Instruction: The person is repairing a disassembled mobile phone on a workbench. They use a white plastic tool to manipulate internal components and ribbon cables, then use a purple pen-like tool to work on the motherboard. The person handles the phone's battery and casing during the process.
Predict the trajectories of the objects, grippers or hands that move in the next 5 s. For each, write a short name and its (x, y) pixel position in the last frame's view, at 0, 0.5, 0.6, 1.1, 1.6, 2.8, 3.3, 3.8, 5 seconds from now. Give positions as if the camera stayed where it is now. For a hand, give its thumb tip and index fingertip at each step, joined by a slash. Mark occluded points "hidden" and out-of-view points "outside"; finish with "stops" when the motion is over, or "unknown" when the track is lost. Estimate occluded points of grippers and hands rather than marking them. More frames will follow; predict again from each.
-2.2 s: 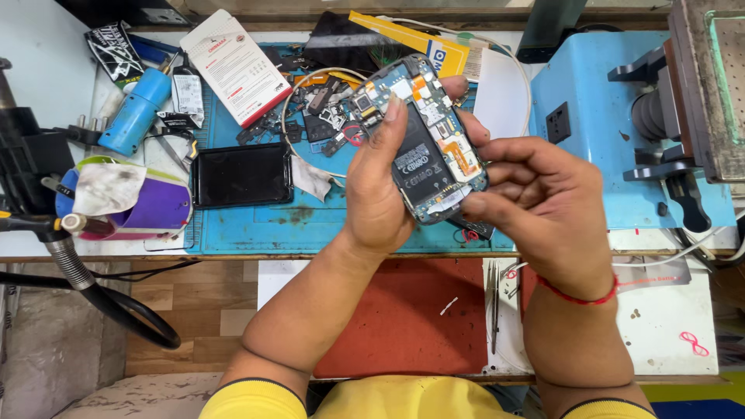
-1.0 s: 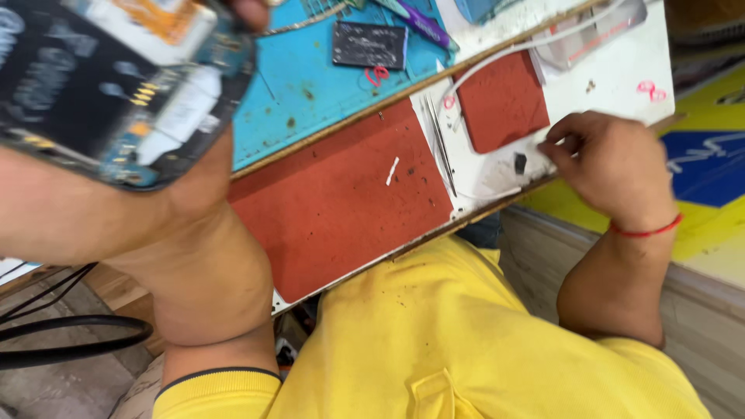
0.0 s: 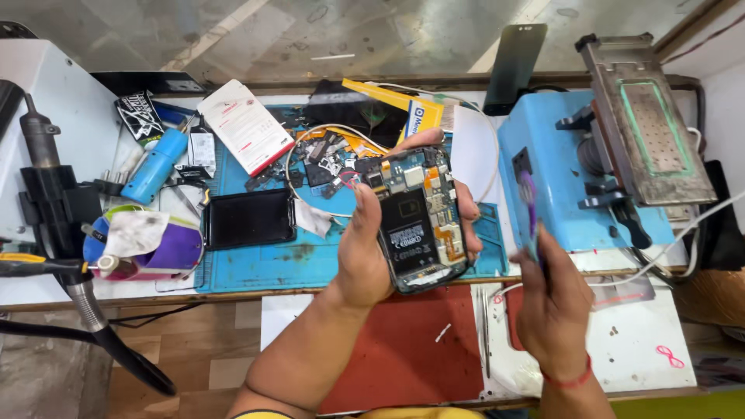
opened black keyboard phone: (413, 218) (432, 217) (430, 213) (401, 249) (404, 237) stops
purple toothbrush: (532, 223) (487, 235) (478, 243) (467, 283) (433, 264) (447, 282) (440, 266) (450, 265) (438, 280)
left hand: (352, 180)/(433, 135) (388, 208)/(445, 137) (389, 195)/(438, 137) (402, 240)/(388, 208) (417, 278)/(389, 227) (399, 282)/(387, 220) stops
right hand: (527, 258)/(536, 229) (500, 277)/(500, 241) (491, 274)/(488, 237) (489, 320)/(479, 292) (466, 302)/(447, 269) (465, 309)/(452, 287) (473, 297)/(453, 272) (472, 294)/(463, 277) (465, 305)/(447, 285)

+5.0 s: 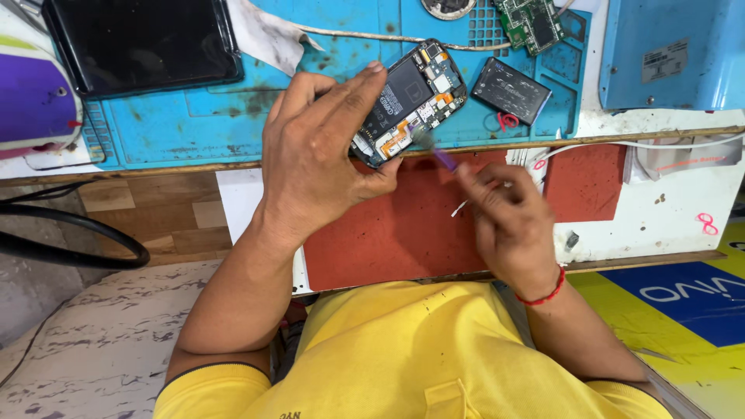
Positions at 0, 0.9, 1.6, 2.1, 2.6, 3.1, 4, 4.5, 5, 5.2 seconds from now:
purple toothbrush: (454, 165) (460, 161) (458, 155) (454, 152) (438, 173) (457, 169) (483, 162) (462, 160) (437, 203) (482, 158)
left hand: (391, 163)/(379, 67) (387, 162)/(380, 69) (384, 162)/(375, 69) (385, 159)/(378, 65) (386, 161)/(385, 71) (384, 165)/(382, 72) (381, 171)/(361, 66) (381, 176)/(359, 75) (378, 173)/(362, 88) (383, 178)/(361, 89)
right hand: (479, 190)/(461, 166) (495, 196)/(473, 162) (484, 201)/(459, 165) (484, 199)/(460, 165) (473, 202)/(452, 166) (488, 201)/(466, 170) (491, 194)/(493, 167) (478, 197)/(466, 171) (475, 215)/(454, 192) (488, 194)/(487, 164)

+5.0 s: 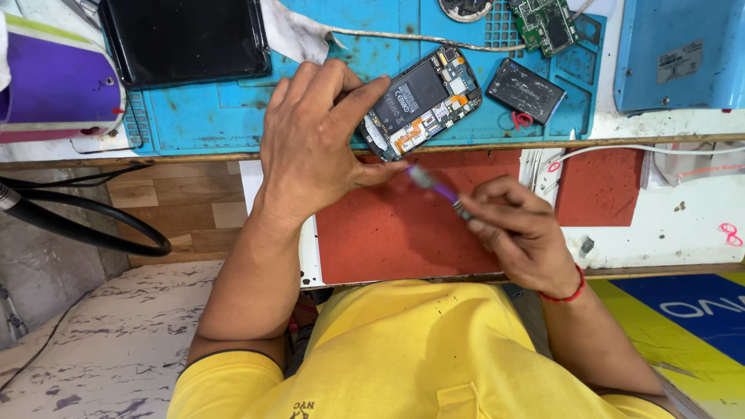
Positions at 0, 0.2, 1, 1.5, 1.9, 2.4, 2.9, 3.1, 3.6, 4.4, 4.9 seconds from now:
opened black keyboard phone: (419, 104) (417, 104) (419, 100) (423, 82) (416, 100) (421, 118) (427, 110) (417, 119) (419, 103) stops
purple toothbrush: (452, 199) (497, 156) (476, 157) (464, 163) (448, 158) (445, 183) (484, 148) (469, 161) (489, 134) (459, 169) (473, 168)
left hand: (395, 167)/(382, 83) (399, 172)/(381, 84) (395, 168)/(385, 80) (404, 154)/(386, 50) (394, 170)/(376, 66) (401, 178)/(386, 70) (404, 174)/(390, 92) (411, 172)/(398, 85) (402, 169)/(390, 87) (398, 166)/(385, 84) (397, 166)/(385, 84)
right hand: (489, 212)/(468, 188) (503, 191)/(502, 161) (497, 204)/(479, 168) (485, 194)/(475, 163) (466, 185)/(461, 158) (460, 203)/(453, 175) (498, 192)/(479, 158) (496, 189)/(479, 156) (507, 199)/(489, 157) (497, 200)/(474, 161) (498, 195)/(480, 158)

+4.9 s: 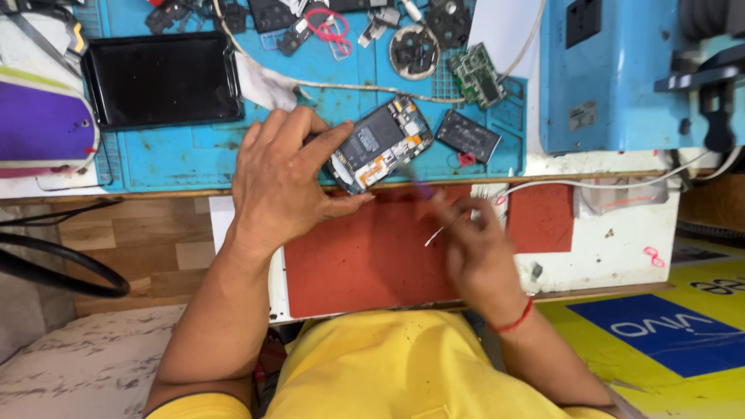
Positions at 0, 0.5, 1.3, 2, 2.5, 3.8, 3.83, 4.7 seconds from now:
opened black keyboard phone: (380, 144) (382, 135) (383, 141) (382, 138) (386, 142) (398, 147) (398, 150) (383, 187)
purple toothbrush: (433, 198) (432, 171) (416, 194) (420, 180) (429, 172) (444, 189) (432, 194) (413, 187)
left hand: (362, 197)/(347, 121) (364, 194)/(350, 119) (360, 197)/(351, 120) (361, 201)/(353, 123) (364, 194)/(353, 120) (393, 192)/(361, 134) (394, 193)/(361, 134) (407, 228)/(407, 216)
right hand: (458, 223)/(439, 189) (459, 227)/(437, 187) (452, 227)/(432, 190) (449, 227)/(427, 187) (465, 211)/(446, 174) (465, 230)/(451, 196) (464, 230)/(451, 197) (447, 259)/(432, 210)

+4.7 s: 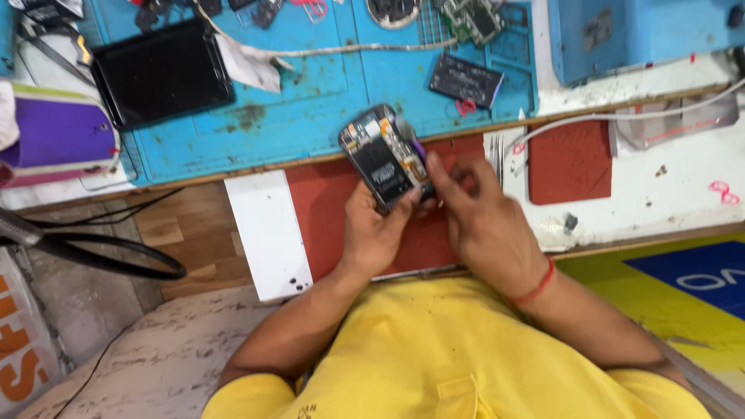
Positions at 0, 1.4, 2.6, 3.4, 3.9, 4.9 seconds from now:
opened black keyboard phone: (385, 157) (391, 153) (383, 159) (375, 134) (353, 92) (427, 123)
purple toothbrush: (421, 154) (445, 130) (475, 192) (526, 221) stops
flat black phone battery: (466, 80) (466, 80) (466, 80) (497, 74) (471, 81) (421, 124)
left hand: (415, 196)/(415, 184) (415, 190)/(409, 172) (410, 193)/(405, 172) (369, 161)/(382, 125) (315, 111)/(357, 67) (380, 125)/(431, 97)
right hand: (460, 223)/(436, 174) (467, 176)/(453, 140) (499, 206)/(498, 187) (499, 93)/(510, 72) (469, 92)/(469, 75) (426, 145)/(444, 115)

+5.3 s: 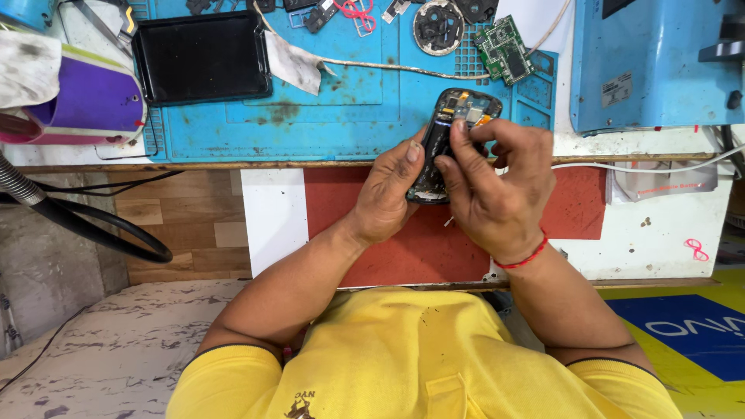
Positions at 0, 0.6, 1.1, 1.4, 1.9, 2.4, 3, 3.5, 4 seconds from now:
opened black keyboard phone: (452, 144) (444, 132) (411, 140) (415, 152) (389, 156) (389, 163) (387, 165) (438, 112) (388, 105)
flat black phone battery: (435, 149) (444, 149) hidden hidden hidden hidden hidden hidden (383, 126)
left hand: (414, 147)/(450, 122) (415, 158)/(427, 104) (395, 144)/(379, 92) (402, 166)/(383, 133) (381, 136)/(365, 111) (364, 146)/(364, 116) (363, 148)/(365, 115) (385, 169)/(340, 83) (376, 119)/(388, 83)
right hand: (441, 157)/(450, 127) (430, 186)/(456, 125) (433, 165)/(431, 135) (431, 166)/(429, 145) (416, 182)/(410, 148) (412, 190)/(410, 150) (412, 191)/(410, 153) (452, 143)/(463, 113) (505, 134)/(507, 119)

